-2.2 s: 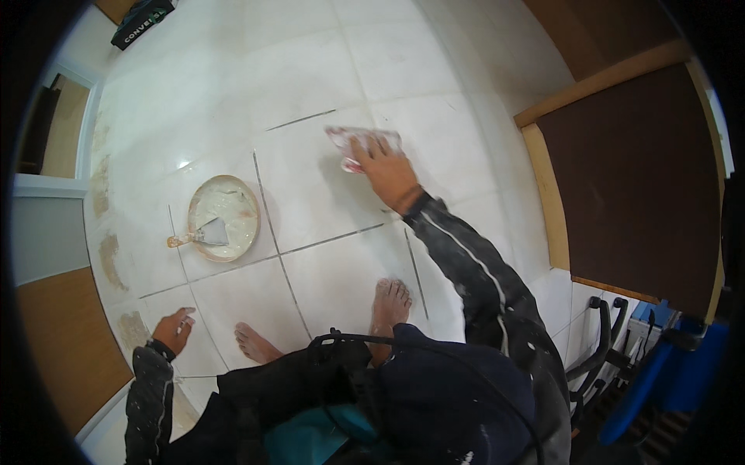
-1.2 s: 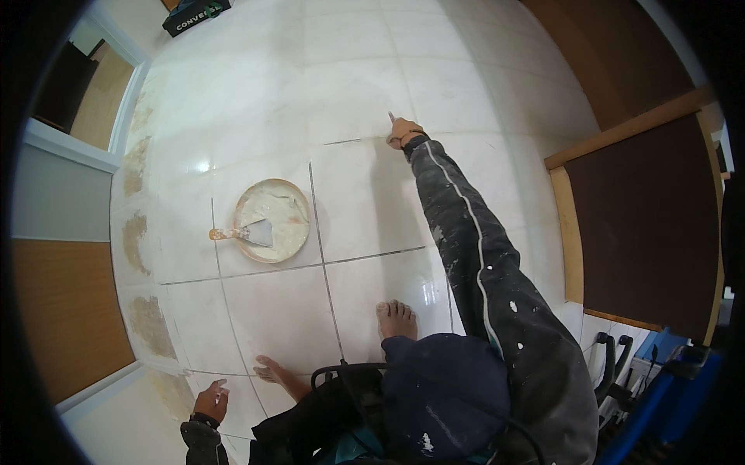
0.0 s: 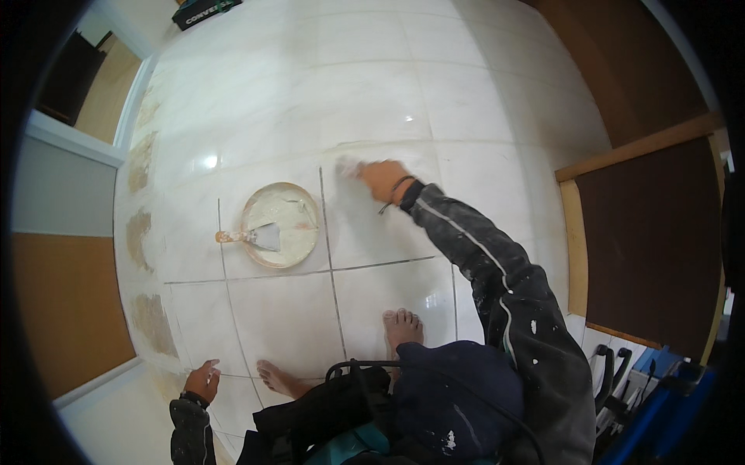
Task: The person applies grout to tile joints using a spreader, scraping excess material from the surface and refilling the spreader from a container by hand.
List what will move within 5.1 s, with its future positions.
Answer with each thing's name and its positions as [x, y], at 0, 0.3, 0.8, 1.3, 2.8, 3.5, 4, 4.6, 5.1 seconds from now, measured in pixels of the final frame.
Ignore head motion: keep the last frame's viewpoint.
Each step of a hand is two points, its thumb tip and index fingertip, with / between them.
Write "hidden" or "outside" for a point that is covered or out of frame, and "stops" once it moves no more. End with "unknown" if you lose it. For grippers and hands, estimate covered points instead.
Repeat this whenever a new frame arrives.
wide red-handled grout spreader: [350, 167] [359, 130] [325, 221] [409, 59] [438, 6] outside outside [370, 36] outside
round bowl of grout: [281, 226] [281, 226] [281, 226] [301, 194] [291, 304] stops
wooden-handled putty knife: [251, 237] [251, 237] [251, 237] [263, 204] [254, 322] stops
left hand: [216, 374]/[215, 363] [226, 364]/[225, 355] [247, 288]/[245, 286] [273, 187]/[261, 177] outside outside/[255, 452] [241, 429]/[240, 410] outside outside
right hand: [373, 186]/[363, 170] [360, 150]/[351, 128] [349, 232]/[340, 219] [430, 73]/[404, 69] outside/[442, 4] [409, 1]/outside outside/[408, 6] [404, 32]/[385, 32] [447, 11]/outside

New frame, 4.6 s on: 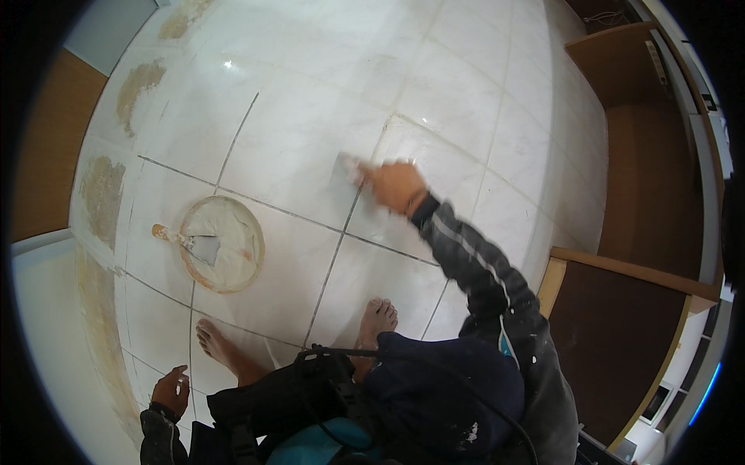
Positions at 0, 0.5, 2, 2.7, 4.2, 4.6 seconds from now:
wide red-handled grout spreader: [353, 170] [415, 159] [388, 183] [399, 128] [384, 239] [386, 283]
left hand: [184, 383]/[183, 368] [198, 389]/[196, 374] [207, 402]/[204, 386] [207, 390]/[206, 375] [186, 376]/[187, 363] [182, 420]/[180, 406]
right hand: [373, 184]/[366, 170] [416, 183]/[410, 155] [405, 206]/[396, 191] [417, 149]/[403, 135] [397, 253]/[374, 249] [397, 285]/[399, 278]

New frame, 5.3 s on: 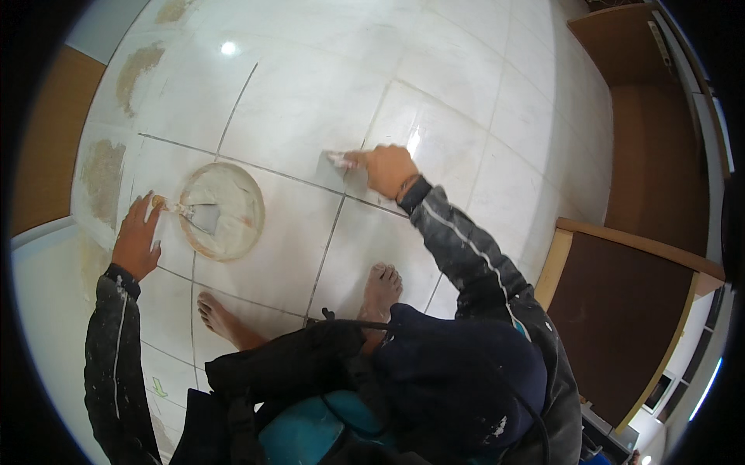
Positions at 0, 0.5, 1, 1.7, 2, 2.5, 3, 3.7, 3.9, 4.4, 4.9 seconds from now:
wide red-handled grout spreader: [340, 162] [384, 159] [378, 181] [387, 194] [423, 203] [474, 206] [401, 238] [413, 230] [423, 214] [338, 306] [333, 279]
wooden-handled putty knife: [189, 212] [191, 224] [183, 263] [186, 235] [231, 218] [320, 220] [328, 252] [268, 260] [291, 284] [267, 289] [270, 294]
left hand: [154, 246]/[158, 204] [170, 238]/[171, 228] [176, 280]/[178, 280] [180, 253]/[180, 248] [217, 238]/[215, 221] [316, 237]/[310, 222] [324, 279]/[325, 260] [272, 305]/[263, 286] [284, 321]/[295, 319] [256, 324]/[273, 325] [265, 342]/[280, 339]
right hand: [374, 171]/[354, 157] [399, 177]/[373, 165] [395, 193]/[373, 187] [396, 211]/[395, 191] [432, 221]/[430, 201] [477, 220]/[478, 210] [416, 237]/[409, 224] [430, 237]/[420, 216] [442, 224]/[435, 205] [344, 313]/[328, 290] [359, 314]/[336, 300]

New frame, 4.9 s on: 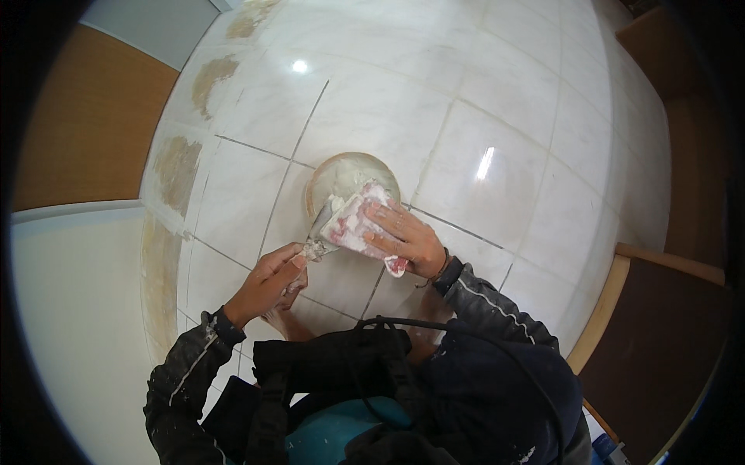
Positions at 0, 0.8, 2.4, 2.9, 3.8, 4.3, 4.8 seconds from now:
wide red-handled grout spreader: [364, 223] [392, 223] [500, 194] [483, 173] [160, 96] [189, 116] [177, 114]
round bowl of grout: [353, 199] [353, 199] [354, 199] [236, 241] [193, 258] stops
wooden-handled putty knife: [317, 238] [313, 226] [310, 209] [218, 261] [182, 280] stops
left hand: [302, 257]/[315, 264] [334, 253]/[333, 229] [336, 215]/[331, 209] [236, 267]/[234, 265] [126, 342]/[132, 335] [134, 329]/[140, 323] [143, 351]/[148, 344]
right hand: [383, 261]/[364, 237] [407, 222]/[405, 213] [517, 204]/[513, 196] [502, 181]/[498, 173] [170, 98]/[159, 93] [198, 125]/[186, 124] [183, 119]/[182, 112]

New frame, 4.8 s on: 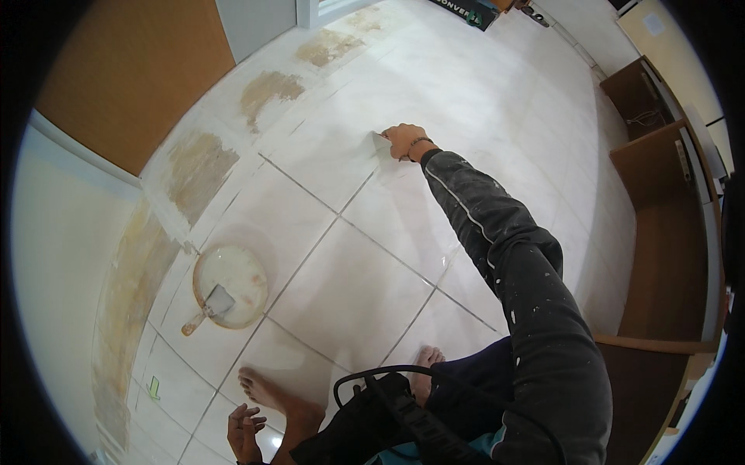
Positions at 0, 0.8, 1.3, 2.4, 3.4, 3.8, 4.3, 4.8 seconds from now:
wide red-handled grout spreader: [382, 139] [374, 186] [372, 150] [387, 171] [302, 272] [329, 233] [325, 189] [282, 283]
left hand: [245, 418]/[242, 406] [248, 393]/[246, 384] [250, 408]/[249, 398] [249, 363]/[249, 356] [249, 413]/[247, 402] [236, 408]/[236, 397] [236, 410]/[237, 399] [229, 406]/[229, 396]
right hand: [397, 153]/[385, 141] [382, 200]/[363, 191] [381, 166]/[368, 150] [396, 186]/[376, 178] [330, 276]/[303, 270] [340, 260]/[317, 259] [347, 203]/[324, 186] [306, 281]/[281, 275]

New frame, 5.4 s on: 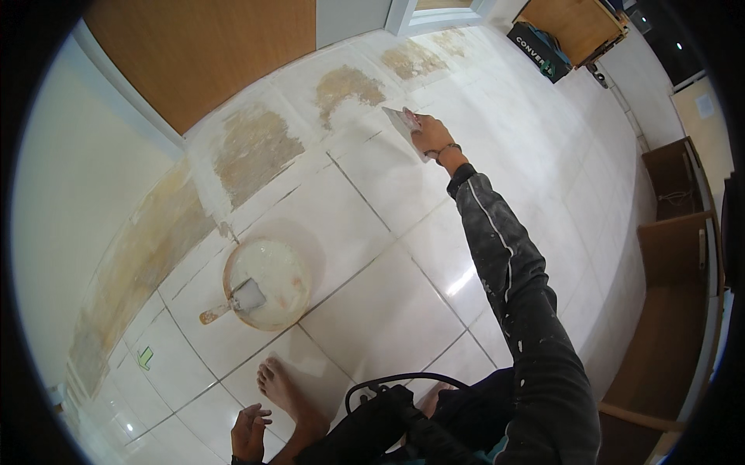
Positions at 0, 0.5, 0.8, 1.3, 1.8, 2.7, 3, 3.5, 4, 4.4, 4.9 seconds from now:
wide red-handled grout spreader: [406, 130] [443, 140] [533, 254] [493, 373] [282, 134] [232, 124] [255, 120] [279, 209] [256, 157] [230, 146] [238, 128]
round bowl of grout: [267, 284] [267, 284] [267, 284] [237, 374] [183, 243] [146, 274] [159, 266] [149, 302] [149, 291] [137, 303] [151, 287]
wooden-handled putty knife: [235, 301] [235, 301] [235, 301] [204, 393] [157, 252] [132, 290] [145, 282] [138, 321] [135, 309] [125, 321] [138, 304]
left hand: [260, 418]/[258, 407] [328, 383]/[323, 374] [365, 412]/[349, 400] [221, 418]/[209, 396] [153, 266]/[156, 261] [132, 302]/[139, 303] [144, 288]/[150, 292] [136, 325]/[144, 326] [136, 318]/[144, 319] [124, 332]/[131, 331] [141, 321]/[148, 318]
right hand: [415, 135]/[409, 118] [457, 151]/[448, 138] [541, 245]/[537, 240] [511, 370]/[502, 358] [281, 156]/[286, 143] [244, 126]/[243, 126] [274, 122]/[264, 121] [300, 210]/[284, 202] [235, 158]/[250, 147] [236, 165]/[230, 149] [250, 131]/[243, 122]

